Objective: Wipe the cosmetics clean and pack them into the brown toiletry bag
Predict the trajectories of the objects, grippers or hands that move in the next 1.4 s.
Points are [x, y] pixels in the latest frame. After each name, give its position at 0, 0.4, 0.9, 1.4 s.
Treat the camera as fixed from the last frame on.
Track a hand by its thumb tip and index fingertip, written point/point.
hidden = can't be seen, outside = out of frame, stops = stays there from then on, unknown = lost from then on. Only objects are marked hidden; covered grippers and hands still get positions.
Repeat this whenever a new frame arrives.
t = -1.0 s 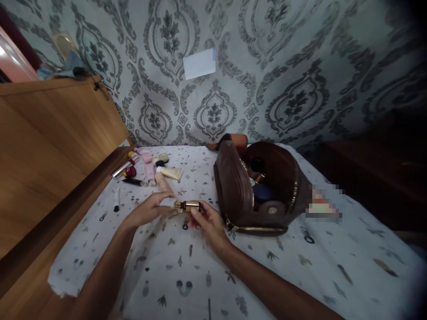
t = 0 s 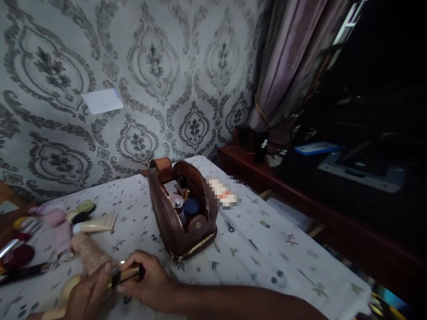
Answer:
gold and black cosmetic tube: [125, 275] [129, 258] [129, 262] [122, 267]
white wipe: [106, 267] [102, 276] hidden hidden
left hand: [110, 267]/[119, 272] [119, 269]/[120, 245] [110, 264]/[110, 278] [116, 268]/[118, 274]
right hand: [109, 297]/[124, 276] [125, 260]/[128, 255] [121, 266]/[126, 260] [125, 258]/[129, 271]

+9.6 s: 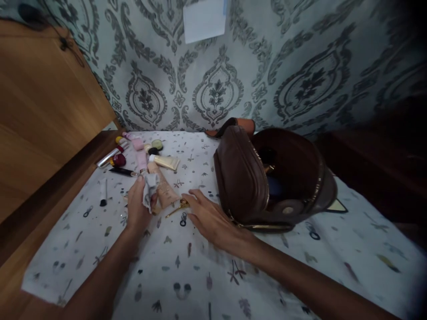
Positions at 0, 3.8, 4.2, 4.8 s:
gold pointed hair clip: [182, 205] hidden [366, 169] [324, 169]

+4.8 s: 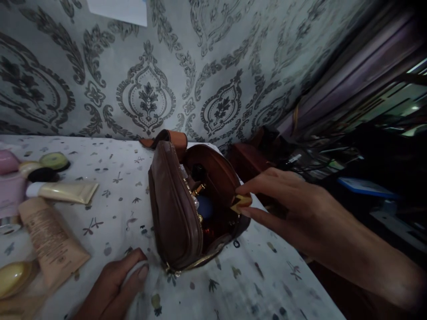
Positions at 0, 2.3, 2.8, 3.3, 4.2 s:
gold pointed hair clip: [241, 202] [229, 205] hidden hidden [233, 210]
white wipe: [135, 274] [136, 276] [137, 274] [130, 305] hidden
left hand: [144, 269]/[145, 276] [149, 269]/[146, 285] [150, 268]/[144, 287] [140, 266]/[132, 281] outside
right hand: [241, 202]/[236, 198] [221, 193]/[233, 208] [236, 237]/[221, 245] unknown

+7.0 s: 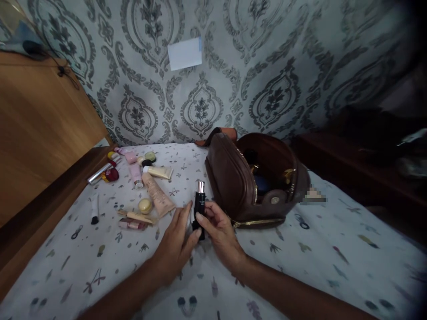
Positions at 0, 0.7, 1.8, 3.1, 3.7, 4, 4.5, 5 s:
black bottle with silver cap: [199, 210] [202, 217] [255, 194] [258, 151] [260, 152] [261, 151] [257, 152] [261, 151]
white wipe: [189, 228] [186, 240] [183, 239] [189, 242] [190, 247] [190, 247] [189, 248] [189, 251]
left hand: [197, 231]/[194, 201] [199, 238]/[196, 207] [191, 235]/[197, 213] [195, 241]/[202, 223] [196, 248]/[205, 230] [197, 250]/[205, 233] [198, 254]/[206, 234] [199, 258]/[207, 237]
right hand: [196, 213]/[196, 209] [197, 221]/[200, 206] [260, 183]/[264, 170] [263, 158]/[265, 152] [264, 158]/[265, 153] [263, 154]/[263, 153] [259, 156]/[259, 155] [259, 154]/[252, 147]

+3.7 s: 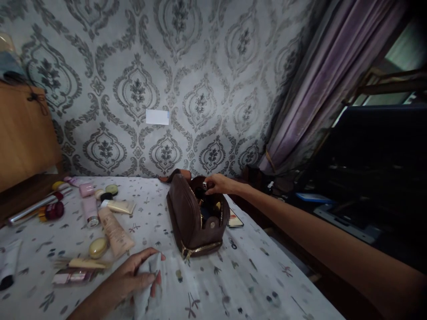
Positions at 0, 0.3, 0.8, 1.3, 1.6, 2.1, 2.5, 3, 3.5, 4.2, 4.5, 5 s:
white wipe: [148, 278] [148, 279] [148, 279] [148, 281] [147, 282] [147, 281] [146, 283] [146, 285] [144, 283] [81, 237] hidden hidden
left hand: [155, 275]/[163, 260] [155, 277]/[163, 263] [157, 278]/[164, 264] [158, 281]/[164, 266] [158, 279]/[164, 267] [157, 282]/[164, 269] [157, 281]/[164, 264] [157, 281]/[163, 267] [155, 283]/[162, 264] [96, 223]/[107, 216] [63, 263]/[81, 251] [69, 267]/[75, 257]
right hand: [206, 193]/[207, 190] [205, 191]/[206, 190] [203, 192]/[204, 191] [203, 191]/[200, 185] [204, 190]/[198, 180] [205, 190]/[196, 185] [208, 185]/[198, 183] [207, 181]/[199, 181] [211, 182]/[203, 182] [112, 276]/[113, 283] [115, 267]/[109, 261] [116, 270]/[109, 265]

